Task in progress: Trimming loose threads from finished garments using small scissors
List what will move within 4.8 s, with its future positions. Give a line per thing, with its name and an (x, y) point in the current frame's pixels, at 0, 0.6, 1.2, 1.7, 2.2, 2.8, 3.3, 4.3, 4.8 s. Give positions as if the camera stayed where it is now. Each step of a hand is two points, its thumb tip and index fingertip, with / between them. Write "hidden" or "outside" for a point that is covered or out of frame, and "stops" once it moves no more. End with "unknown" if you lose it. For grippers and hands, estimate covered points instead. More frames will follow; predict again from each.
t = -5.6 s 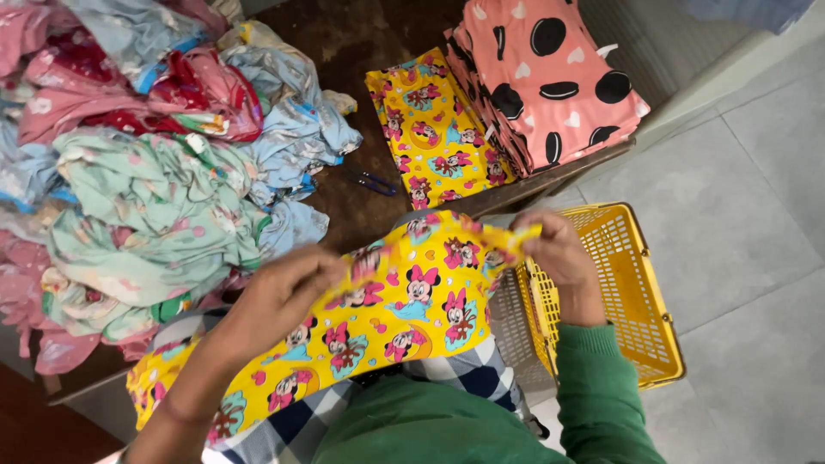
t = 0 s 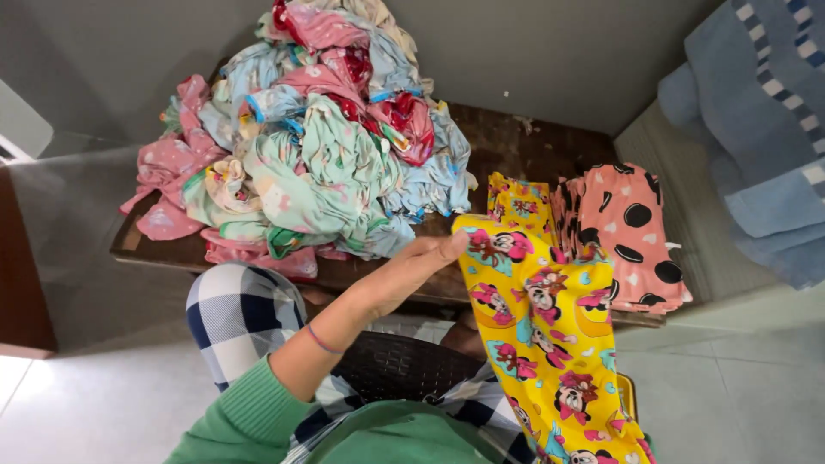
yellow Minnie Mouse print pants: (548, 335) (496, 210) (532, 202) (577, 143) (531, 229) (530, 226) (527, 235) stops
left hand: (477, 234)/(500, 271) (526, 150)/(512, 159) (531, 146)/(551, 111) (610, 80)/(615, 77) (522, 257)/(526, 254) (540, 258)/(536, 252) (555, 206)/(556, 190) (509, 253)/(512, 246) (503, 270)/(502, 266)
right hand: outside (619, 203)/(591, 199) (621, 181)/(635, 155) (686, 132)/(689, 124) (588, 260)/(586, 254) (582, 259)/(579, 254) (557, 241)/(568, 230) (540, 274)/(536, 259) (550, 275)/(546, 268)

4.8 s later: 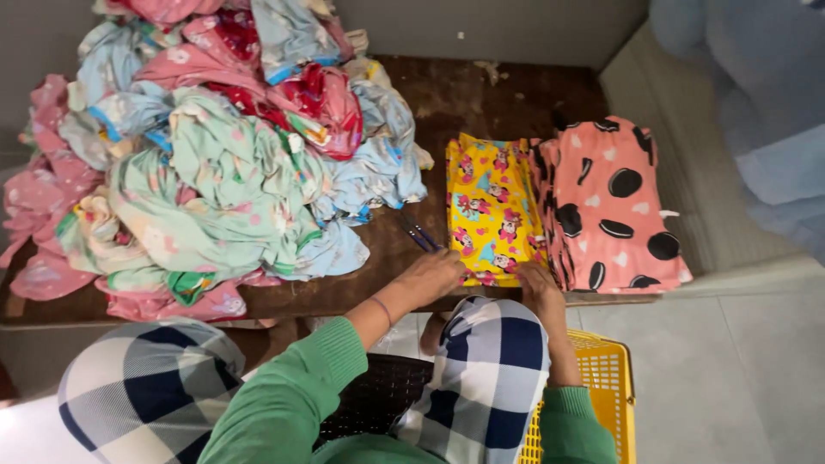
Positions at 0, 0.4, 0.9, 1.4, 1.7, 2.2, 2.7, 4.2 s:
small dark blue thread snips: (420, 236) (420, 236) (420, 236) (420, 236) (408, 241) (418, 233) (428, 228) (446, 144)
inside-out cream and yellow pants: hidden outside outside outside outside outside outside (332, 179)
left hand: (461, 281)/(459, 275) (461, 291)/(465, 284) (405, 316)/(405, 315) (345, 272)/(337, 274) (359, 284)/(351, 284) (340, 124)/(340, 126) outside (277, 107)/(277, 90)
right hand: (520, 276)/(514, 268) (510, 276)/(523, 262) (448, 258)/(445, 242) (414, 260)/(424, 251) (407, 256)/(416, 242) (418, 234)/(398, 219) (429, 208)/(425, 211) (373, 121)/(373, 129)

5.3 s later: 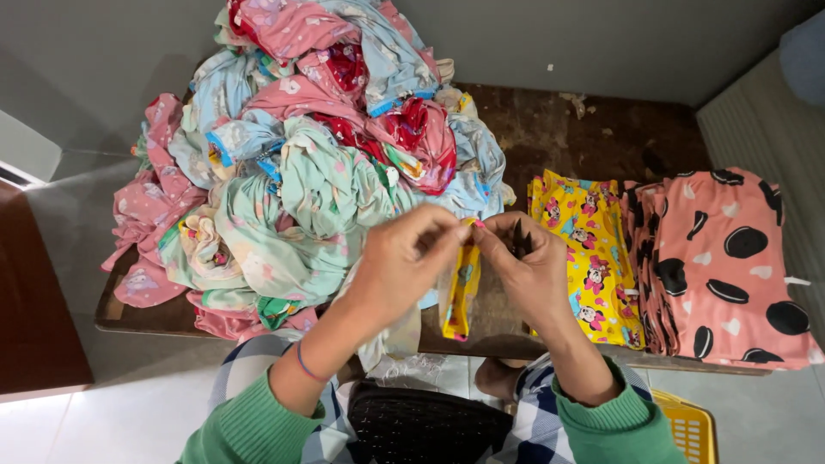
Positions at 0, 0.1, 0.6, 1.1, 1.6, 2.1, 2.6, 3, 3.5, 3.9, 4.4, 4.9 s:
small dark blue thread snips: (518, 238) (521, 241) (470, 278) (501, 263) (502, 264) (489, 268) (466, 260) (468, 260) (483, 260) (496, 260) (478, 265) (464, 260)
inside-out cream and yellow pants: hidden hidden (384, 327) hidden (345, 317) (311, 323) hidden hidden hidden hidden (283, 347) hidden
left hand: (461, 229)/(463, 232) (468, 240)/(475, 247) (456, 228)/(458, 231) (455, 235)/(461, 228) (443, 225)/(437, 205) (427, 213)/(425, 194) (443, 231)/(444, 202) (445, 238)/(445, 203) (439, 242)/(441, 200) (439, 255)/(445, 204) (429, 241)/(426, 194) (436, 248)/(435, 196)
right hand: (477, 231)/(481, 235) (480, 229)/(483, 234) (443, 257)/(444, 257) (466, 240)/(466, 243) (497, 222)/(486, 231) (461, 241)/(467, 251) (448, 246)/(449, 268) (454, 245)/(450, 273) (445, 291)/(450, 314) (446, 266)/(456, 241) (455, 290)/(462, 283) (447, 263)/(452, 279)

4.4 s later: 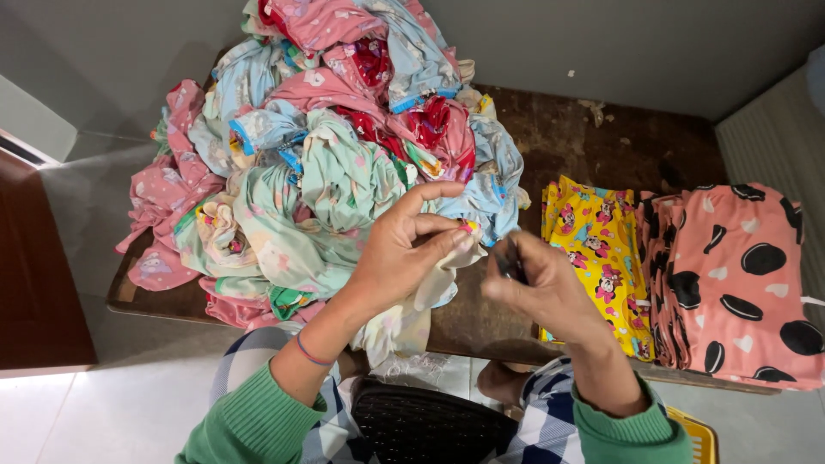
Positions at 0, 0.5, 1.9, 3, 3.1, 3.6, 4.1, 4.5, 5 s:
small dark blue thread snips: (508, 262) (493, 256) (530, 240) (676, 242) (674, 242) (634, 242) (569, 257) (500, 286) (544, 247)
inside-out cream and yellow pants: (412, 307) (414, 307) (412, 313) (436, 275) (426, 263) (425, 244) (418, 238) (432, 248) (425, 216)
left hand: (461, 235)/(460, 187) (468, 241)/(470, 190) (483, 276)/(485, 239) (374, 198)/(368, 211) (378, 172)/(367, 192) (409, 344)/(379, 339) (390, 328)/(385, 327) (475, 272)/(478, 271) (463, 256)/(462, 257)
right hand: (484, 285)/(490, 278) (477, 258)/(480, 274) (497, 247)/(507, 245) (656, 215)/(664, 227) (652, 218)/(661, 228) (604, 226)/(620, 235) (526, 265)/(545, 259) (463, 317)/(475, 261) (503, 265)/(520, 243)

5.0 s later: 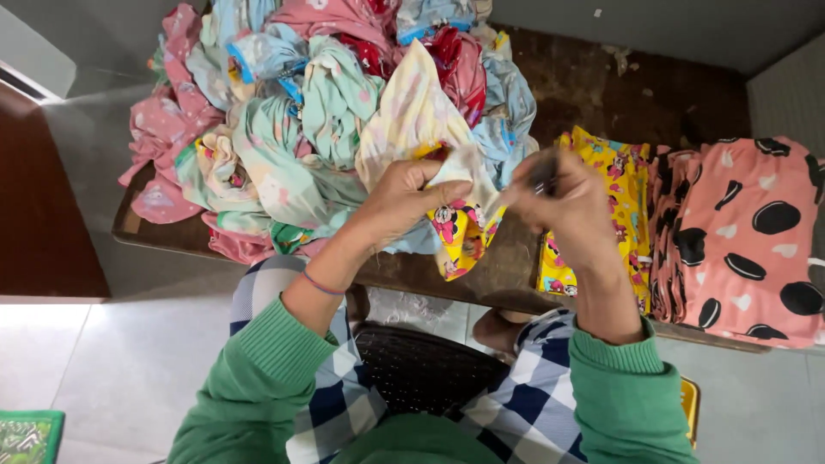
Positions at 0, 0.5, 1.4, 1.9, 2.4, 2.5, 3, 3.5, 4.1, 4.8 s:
small dark blue thread snips: (544, 177) (505, 193) (558, 196) (551, 188) (488, 218) (511, 189) (507, 207) (550, 181) (550, 180) (542, 191)
left hand: (461, 187)/(460, 189) (460, 200)/(459, 173) (475, 234)/(485, 222) (471, 208)/(487, 191) (457, 198)/(466, 183) (460, 200)/(472, 172) (468, 207)/(485, 166) (473, 231)/(479, 206) (471, 215)/(482, 208) (464, 206)/(478, 194)
right hand: (501, 195)/(520, 173) (478, 205)/(488, 196) (553, 148)/(552, 155) (526, 169)/(529, 182) (454, 225)/(465, 220) (472, 203)/(484, 187) (478, 225)/(478, 215) (518, 185)/(522, 187) (508, 183)/(517, 177) (505, 199)/(510, 195)

